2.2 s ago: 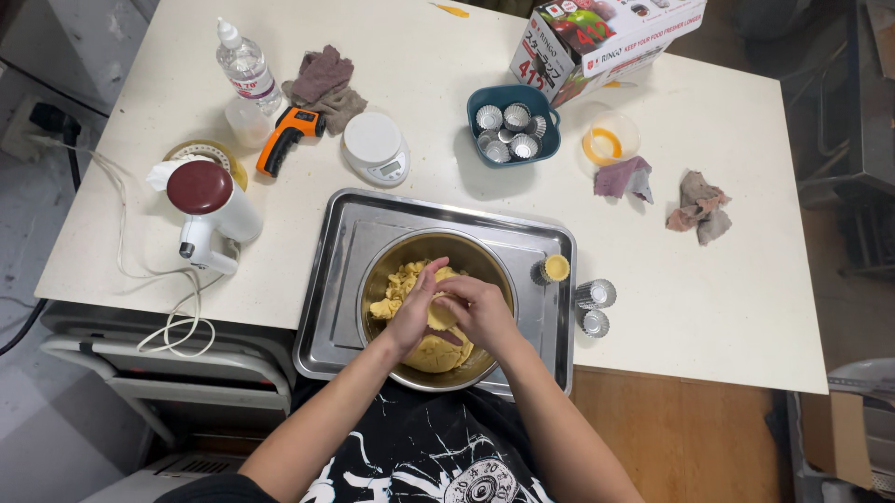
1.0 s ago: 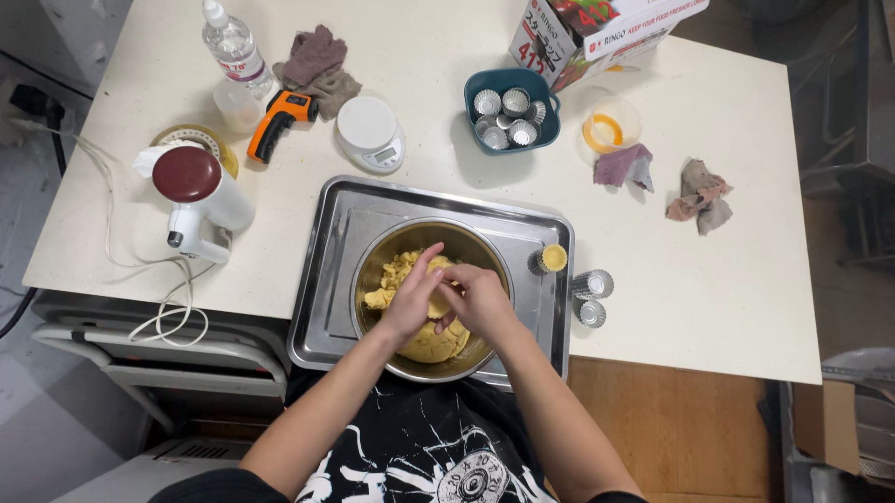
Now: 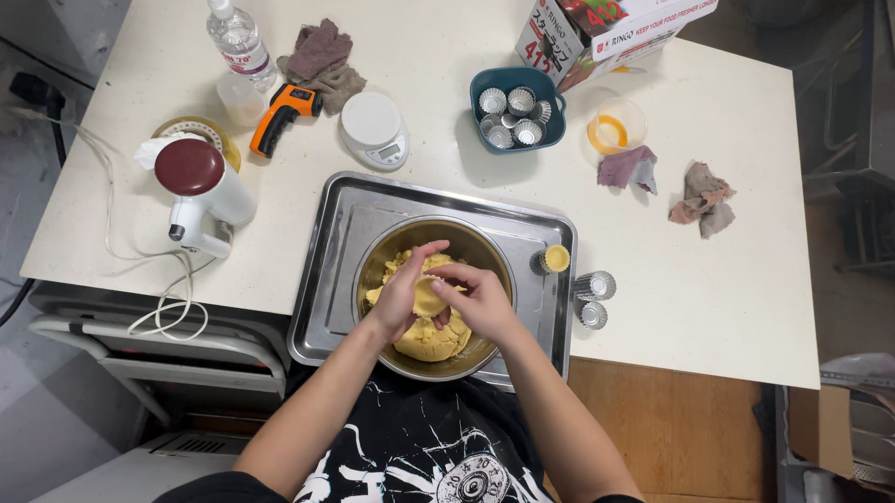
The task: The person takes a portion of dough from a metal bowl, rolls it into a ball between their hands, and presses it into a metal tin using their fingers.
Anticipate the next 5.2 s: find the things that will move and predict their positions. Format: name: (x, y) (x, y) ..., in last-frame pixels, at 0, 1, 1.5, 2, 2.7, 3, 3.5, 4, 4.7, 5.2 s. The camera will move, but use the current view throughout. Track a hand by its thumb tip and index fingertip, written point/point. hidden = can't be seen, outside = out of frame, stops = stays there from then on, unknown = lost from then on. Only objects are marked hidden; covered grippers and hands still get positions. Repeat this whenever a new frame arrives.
dough-lined fluted tart tin: (429, 296) (473, 302) (552, 251) (553, 260) (549, 272) stops
left hand: (418, 249)/(449, 246) (441, 259)/(482, 268) (439, 263)/(463, 269) (442, 261)/(466, 270) (443, 261)/(466, 272) (441, 260)/(466, 271) (443, 267)/(446, 262) (437, 271)/(442, 266) (477, 304)/(478, 277) (396, 238)/(413, 277)
right hand: (434, 288)/(428, 279) (453, 332)/(467, 275) (530, 269)/(551, 243) (540, 274)/(555, 250) (535, 292)/(548, 264) (539, 287)/(558, 258) (475, 331)/(481, 308) (466, 333)/(472, 321) (475, 291)/(450, 290) (441, 310)/(446, 294)

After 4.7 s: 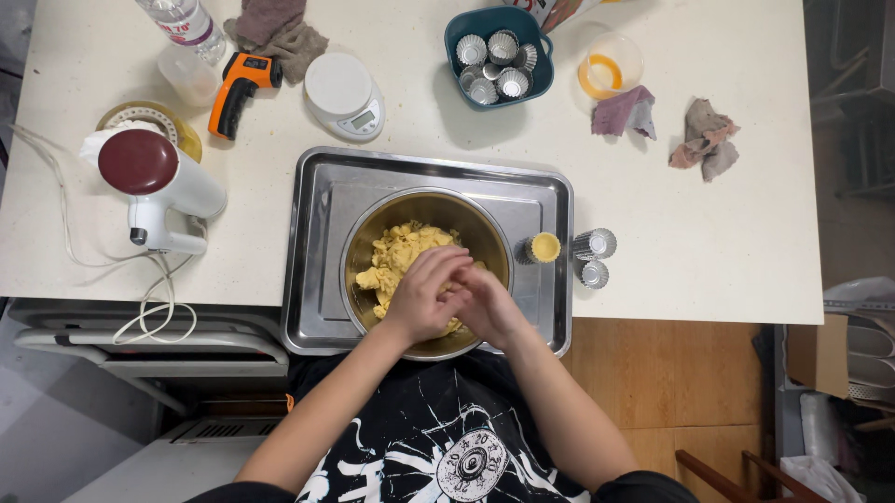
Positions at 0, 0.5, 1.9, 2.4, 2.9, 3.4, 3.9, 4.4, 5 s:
portion of yellow dough: hidden hidden (388, 262) hidden hidden hidden hidden hidden (446, 287)
left hand: (463, 286)/(462, 257) (371, 219)/(393, 259) (368, 239)/(389, 234) (393, 240)/(418, 246) (427, 269)/(454, 234) (476, 278)/(469, 257) (407, 240)/(420, 213) (477, 288)/(471, 270) (422, 249)/(427, 196)
right hand: (460, 271)/(435, 270) (427, 291)/(431, 273) (426, 292)/(427, 282) (420, 299)/(416, 286) (452, 241)/(434, 227) (499, 245)/(440, 223) (436, 246)/(432, 219) (506, 241)/(440, 223) (449, 255)/(459, 208)

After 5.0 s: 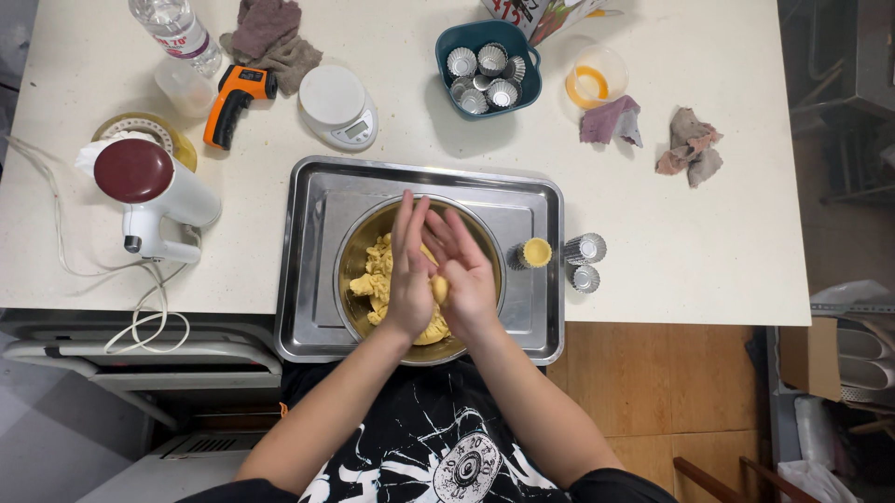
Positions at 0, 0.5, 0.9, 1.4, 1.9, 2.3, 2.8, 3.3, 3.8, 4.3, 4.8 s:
portion of yellow dough: (439, 288) (444, 292) (448, 297) (454, 303) (472, 285) (453, 283) (456, 282) (452, 276) (450, 274) (439, 271) (438, 263)
fluted metal tart tin: (593, 247) (593, 247) (593, 247) (593, 247) (593, 247) (593, 247) (593, 247) (589, 250) (471, 273) (443, 276) (440, 268)
left hand: (415, 250)/(420, 200) (445, 259)/(436, 199) (434, 298)/(423, 201) (447, 338)/(459, 219) (477, 311)/(473, 279) (457, 280)/(461, 277) (460, 283)/(463, 276) (455, 276)/(457, 267) (450, 276)/(446, 261) (436, 266)/(430, 249) (438, 261)/(439, 250)
right hand: (442, 257)/(451, 212) (484, 238)/(432, 208) (495, 259)/(439, 187) (480, 248)/(418, 228) (518, 235)/(480, 232) (468, 282)/(461, 275) (550, 253)/(557, 243) (571, 260)/(597, 240) (448, 292)/(458, 248) (438, 300)/(439, 247) (441, 263)/(436, 247)

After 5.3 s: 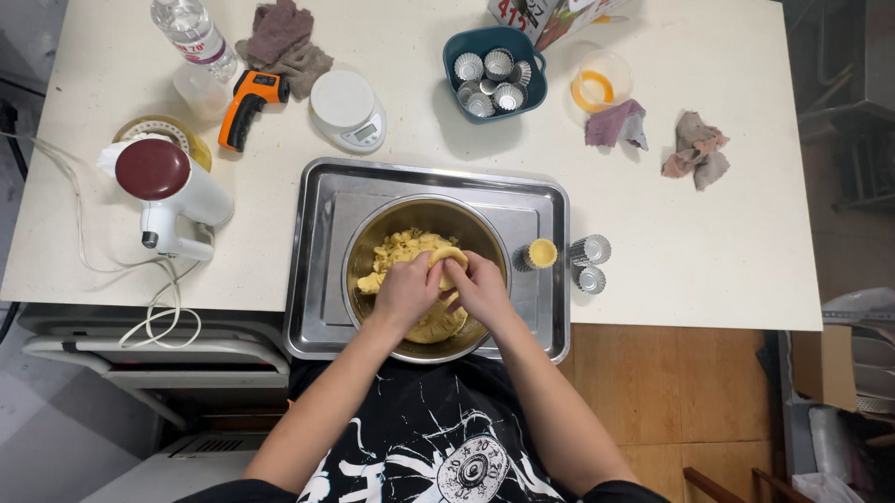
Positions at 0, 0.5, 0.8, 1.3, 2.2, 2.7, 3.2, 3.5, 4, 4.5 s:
portion of yellow dough: (447, 264) (442, 259) (446, 260) (441, 270) (441, 271) (435, 266) (431, 254) (443, 269) stops
fluted metal tart tin: (447, 267) (443, 262) (446, 262) (441, 273) (441, 272) (435, 266) (431, 255) (443, 270) stops
left hand: (441, 261)/(438, 259) (437, 257)/(432, 263) (438, 256)/(431, 264) (434, 268)/(432, 273) (433, 270)/(433, 267) (431, 262)/(427, 253) (425, 254)/(427, 245) (437, 275)/(432, 261) stops

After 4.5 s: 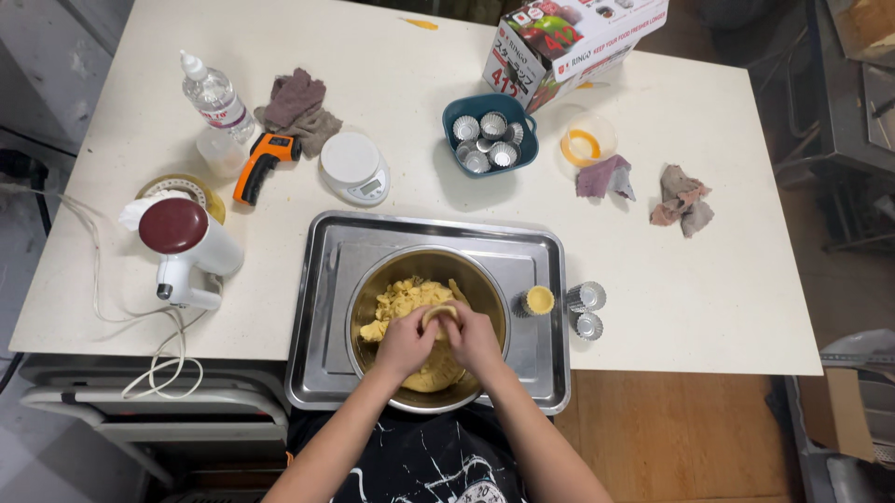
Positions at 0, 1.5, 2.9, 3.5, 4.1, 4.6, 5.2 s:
left hand: (434, 319)/(433, 308) (435, 325)/(431, 312) (445, 313)/(435, 301) (407, 304)/(407, 283) (421, 301)/(418, 320) (437, 310)/(420, 318) (423, 302)/(415, 306)
right hand: (442, 315)/(444, 305) (446, 323)/(440, 310) (446, 313)/(440, 308) (450, 310)/(438, 311) (445, 325)/(433, 322) (448, 316)/(443, 308) (447, 320)/(449, 304)

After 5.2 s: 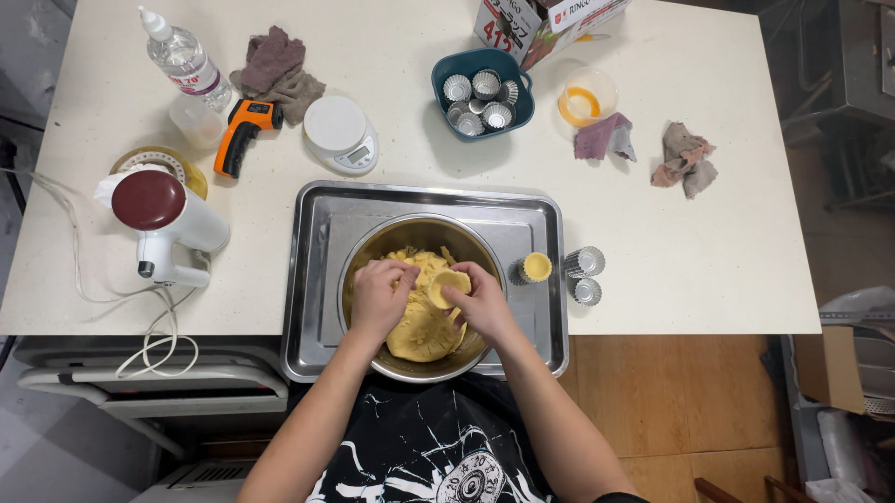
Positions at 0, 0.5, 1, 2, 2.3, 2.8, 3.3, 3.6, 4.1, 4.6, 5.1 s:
left hand: (420, 271)/(412, 275) (422, 270)/(420, 293) (439, 277)/(420, 293) (438, 281)/(415, 293) (423, 266)/(420, 290) (446, 281)/(422, 295) (420, 267)/(416, 260) (442, 289)/(422, 302) (436, 279)/(432, 284) (436, 279)/(440, 287) (439, 277)/(447, 275)
right hand: (444, 289)/(446, 272) (440, 291)/(430, 287) (443, 285)/(438, 278) (439, 295)/(433, 284) (439, 292)/(427, 283) (444, 288)/(438, 280) (447, 284)/(446, 278) (446, 285)/(447, 274) (446, 282)/(447, 271) (443, 276)/(441, 265) (451, 271)/(446, 265)

